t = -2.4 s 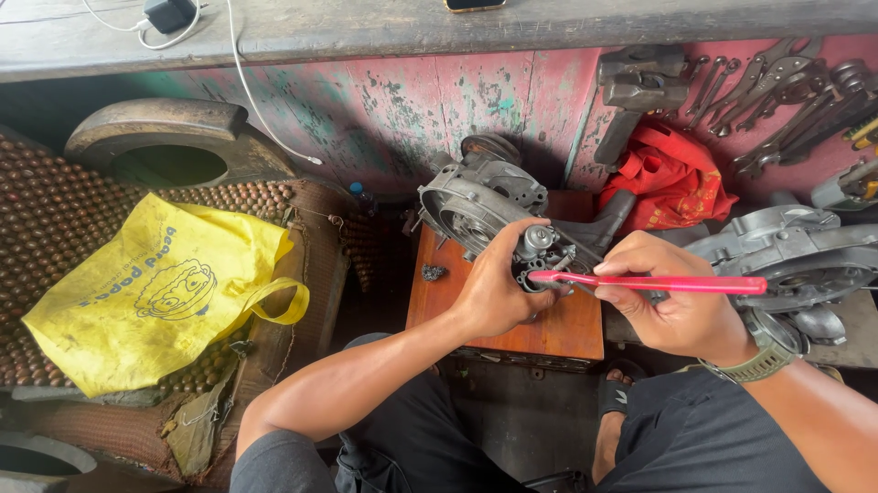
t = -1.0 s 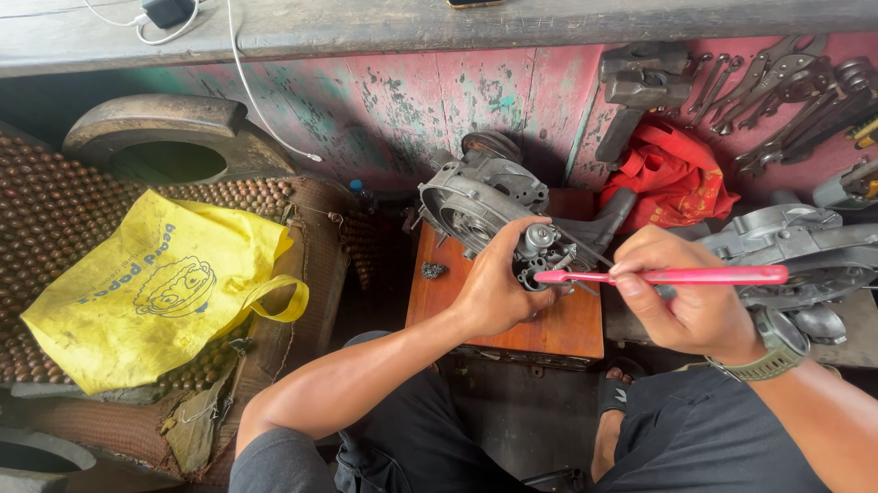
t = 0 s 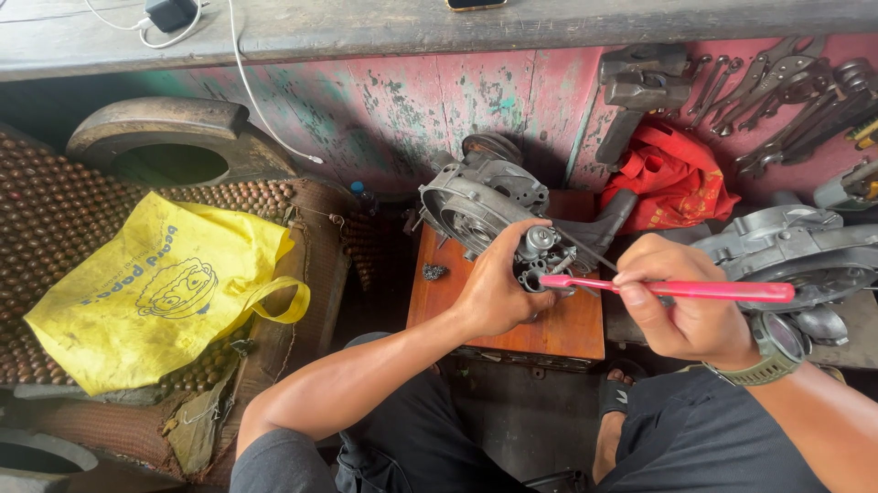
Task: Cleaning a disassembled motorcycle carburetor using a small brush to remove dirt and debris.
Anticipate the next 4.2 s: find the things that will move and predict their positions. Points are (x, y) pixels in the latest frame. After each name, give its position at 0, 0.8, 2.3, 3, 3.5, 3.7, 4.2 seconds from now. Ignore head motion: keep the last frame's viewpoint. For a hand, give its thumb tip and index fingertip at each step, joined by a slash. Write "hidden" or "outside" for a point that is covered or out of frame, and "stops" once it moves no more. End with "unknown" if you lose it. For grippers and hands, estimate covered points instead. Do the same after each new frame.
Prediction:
pink toothbrush: (664, 288) (648, 285) (691, 300) (696, 298) (701, 293) (669, 307) (688, 294)
right hand: (627, 285)/(621, 280) (614, 282)/(606, 273) (651, 290)/(646, 281) (667, 291)/(664, 278) (671, 285)/(668, 270) (641, 299)/(631, 289) (661, 287)/(656, 275)

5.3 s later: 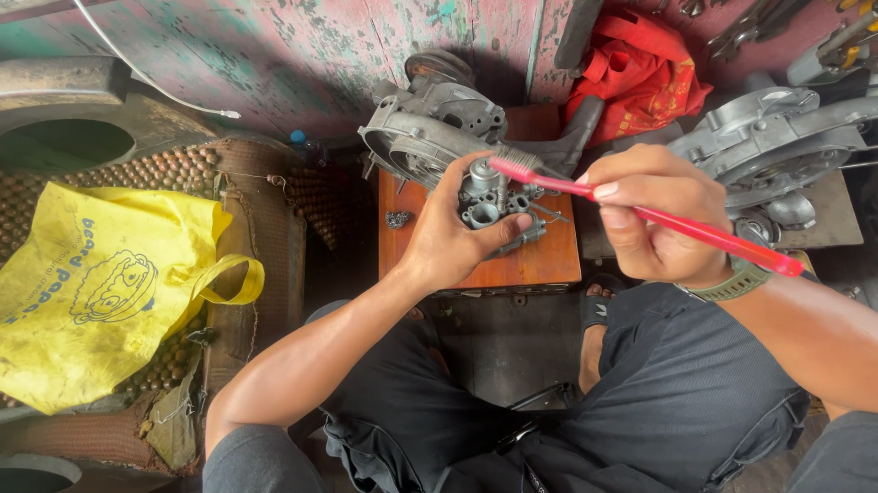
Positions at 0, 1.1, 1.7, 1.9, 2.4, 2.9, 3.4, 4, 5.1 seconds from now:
pink toothbrush: (635, 210) (614, 130) (622, 95) (607, 107) (616, 129) (616, 158) (596, 169) (603, 158) (606, 177)
grey metal carburetor: (494, 203) (504, 214) (502, 209) (504, 210) (508, 216) stops
left hand: (528, 218)/(501, 165) (527, 220)/(515, 169) (533, 240)/(505, 171) (536, 245)/(507, 169) (540, 249)/(522, 168) (538, 243)/(519, 166) (540, 242)/(524, 169) (538, 238)/(524, 171) (533, 238)/(530, 172)
right hand: (615, 208)/(608, 195) (603, 136)/(595, 129) (618, 145)/(604, 74) (617, 161)/(600, 78) (619, 140)/(631, 116) (593, 169)/(584, 150) (584, 172)/(576, 167) (591, 160)/(582, 161) (589, 182)/(578, 192)

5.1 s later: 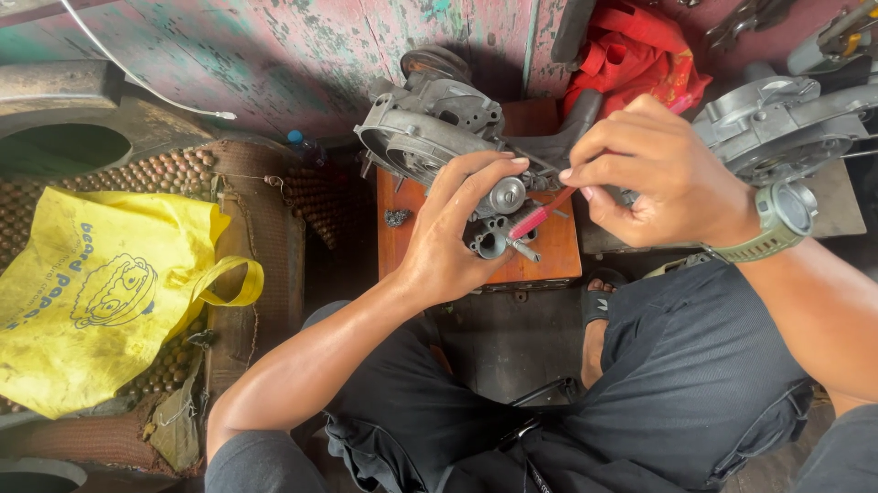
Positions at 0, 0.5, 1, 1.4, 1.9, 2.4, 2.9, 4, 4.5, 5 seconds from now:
pink toothbrush: (599, 170) (614, 165) (582, 183) (573, 189) (556, 201) (626, 134) (625, 126) (652, 146) (609, 153) (591, 167)
grey metal carburetor: (502, 218) (506, 222) (503, 217) (504, 217) (500, 214) (499, 217) (501, 206) (503, 171) (492, 194) (484, 200)
left hand: (528, 233)/(522, 166) (524, 236)/(529, 172) (519, 233)/(522, 166) (515, 236)/(520, 167) (518, 234)/(512, 163) (520, 237)/(505, 165) (532, 238)/(487, 154) (454, 141)/(535, 133) (446, 168)/(464, 127) (447, 177)/(478, 142)
right hand: (583, 175)/(572, 185) (603, 169)/(587, 177) (576, 183)/(554, 190) (567, 193)/(545, 202) (554, 205)/(528, 208) (619, 133)/(604, 125) (618, 130)/(599, 119) (640, 144)/(636, 128) (601, 153)/(596, 140) (571, 165)/(564, 163)

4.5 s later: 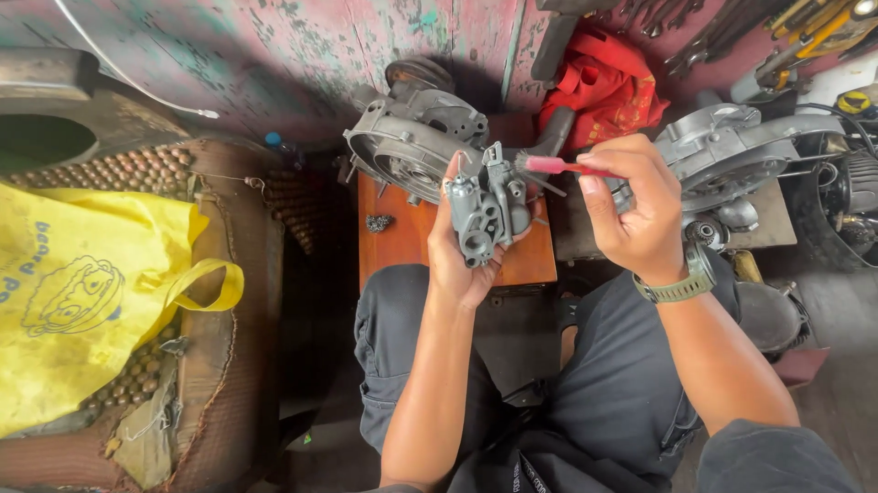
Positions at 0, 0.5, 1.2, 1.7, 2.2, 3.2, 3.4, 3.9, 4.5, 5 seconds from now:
pink toothbrush: (597, 171) (580, 183) (610, 163) (591, 174) (608, 166) (595, 185) (599, 181) (595, 182) stops
left hand: (446, 180)/(461, 143) (445, 188)/(474, 157) (435, 200)/(460, 167) (437, 198)/(470, 169) (440, 201)/(466, 173) (442, 200)/(470, 168) (445, 203)/(471, 171) (448, 204)/(474, 175) (454, 202)/(477, 174) (454, 200)/(476, 173)
right hand: (590, 170)/(585, 159) (562, 181)/(556, 179) (598, 167)/(588, 171) (579, 176)/(571, 183) (596, 167)/(583, 168) (586, 185)/(571, 186) stops

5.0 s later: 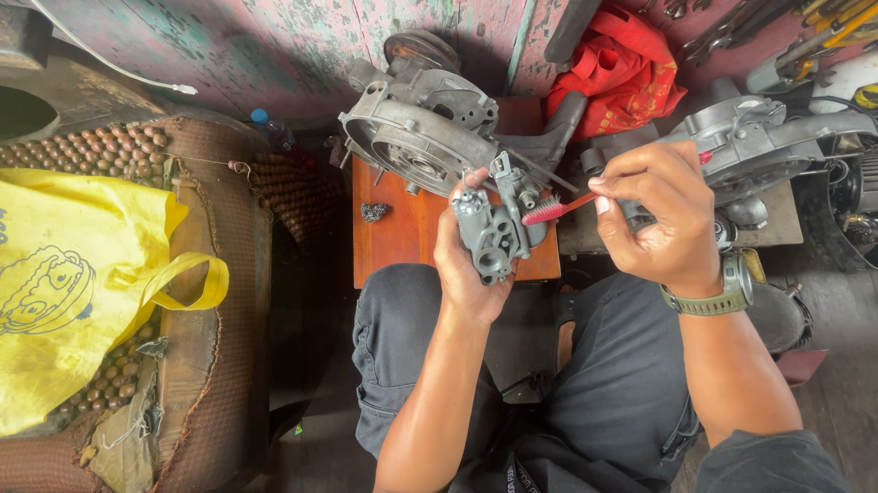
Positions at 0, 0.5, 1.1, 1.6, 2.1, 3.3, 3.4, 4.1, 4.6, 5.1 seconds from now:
pink toothbrush: (616, 188) (617, 189) (623, 184) (619, 184) (613, 186) (622, 183) (624, 182) (612, 192) (596, 203) (607, 197)
left hand: (457, 198)/(482, 168) (464, 198)/(487, 173) (467, 197)/(490, 173) (466, 197)/(490, 172) (467, 197)/(491, 172) (464, 196)/(488, 177) (464, 194)/(490, 177) (455, 202)/(474, 172) (436, 203)/(462, 163) (431, 203)/(458, 164)
right hand: (608, 189)/(591, 189) (606, 191)/(600, 195) (610, 186)/(604, 191) (607, 184)/(601, 188) (601, 190)/(598, 192) (607, 187)/(606, 189) (607, 188)/(607, 190) (596, 191)/(591, 194) (580, 199)/(571, 201) (590, 193)/(581, 196)

